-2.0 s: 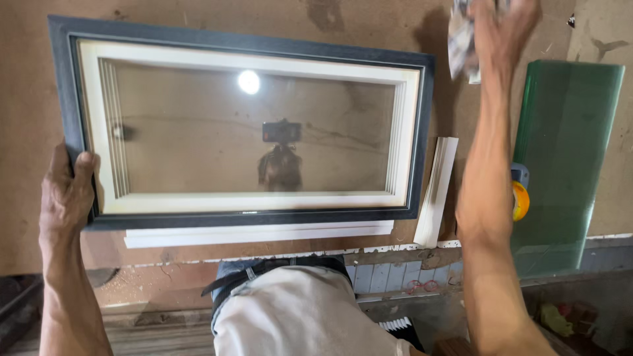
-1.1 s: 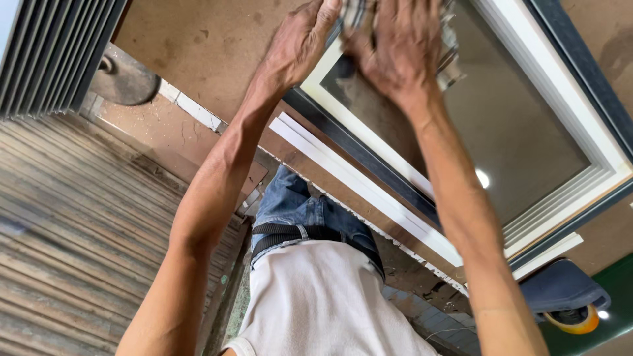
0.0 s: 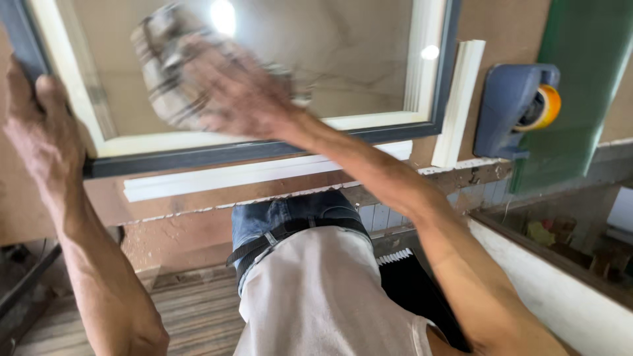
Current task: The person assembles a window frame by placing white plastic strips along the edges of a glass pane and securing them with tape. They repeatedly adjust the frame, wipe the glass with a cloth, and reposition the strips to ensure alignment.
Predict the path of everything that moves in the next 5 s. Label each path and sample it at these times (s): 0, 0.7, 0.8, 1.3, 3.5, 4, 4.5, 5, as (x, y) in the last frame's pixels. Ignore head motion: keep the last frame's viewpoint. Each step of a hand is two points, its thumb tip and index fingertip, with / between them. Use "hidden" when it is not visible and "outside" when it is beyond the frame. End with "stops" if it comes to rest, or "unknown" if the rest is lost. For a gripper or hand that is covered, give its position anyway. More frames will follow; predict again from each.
dark-edged window frame with glass pane: (252, 54) (230, 53) (238, 62) (254, 65) stops
long white plastic strip: hidden hidden hidden hidden (274, 153) (270, 156) (253, 165) (257, 140)
left hand: (38, 73)/(41, 60) (65, 140)/(23, 141) (83, 158)/(43, 149) (112, 190)/(80, 198) (122, 84)/(115, 84) (256, 167)/(249, 156) (249, 163)/(243, 162) (146, 154)/(130, 147)
right hand: (210, 118)/(199, 64) (446, 109)/(492, 42) (414, 145)/(445, 99) (415, 151)/(428, 140) (424, 110)/(430, 109) (395, 151)/(403, 135) (399, 156)/(403, 153) (414, 135)/(417, 126)

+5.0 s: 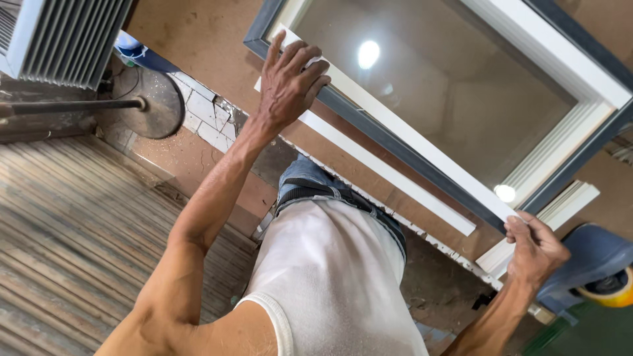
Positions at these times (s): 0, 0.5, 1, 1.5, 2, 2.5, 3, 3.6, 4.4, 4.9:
long white plastic strip: (398, 129) (398, 120) (421, 132) (427, 130) (498, 144) stops
short white plastic strip: hidden hidden (561, 232) (575, 225) (608, 159) (598, 152) (603, 167) stops
piece of clear tape: hidden hidden hidden hidden hidden hidden hidden (598, 275) (579, 295) outside
left hand: (329, 79)/(326, 67) (300, 72)/(292, 50) (363, 74)/(353, 55) (483, 175)/(483, 166) (562, 150)/(587, 113) (573, 161)/(603, 120) (571, 156)/(604, 116) (593, 163)/(623, 115) (599, 168)/(625, 119) (625, 184)/outside
right hand: (514, 218)/(522, 213) (530, 218)/(539, 217) (537, 244)/(560, 255) (542, 247)/(550, 255) (573, 192)/(590, 189) (591, 219)/(602, 217) (616, 306)/(618, 303) (589, 284)/(591, 280) (560, 289)/(562, 290) outside

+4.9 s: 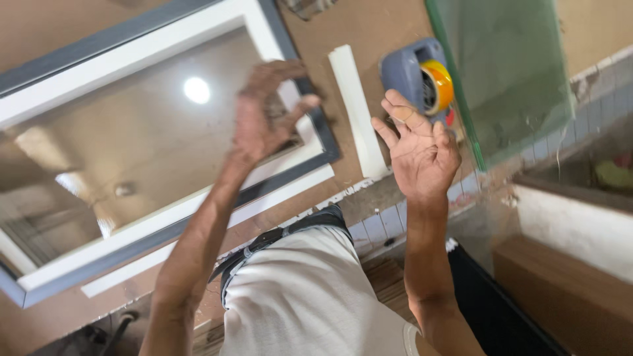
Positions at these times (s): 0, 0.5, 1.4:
piece of clear tape: (404, 114) (290, 52) outside
left hand: (318, 105)/(303, 76) (273, 63)/(272, 68) (268, 47)/(250, 16)
right hand: (443, 125)/(399, 108) (328, 23)/outside outside

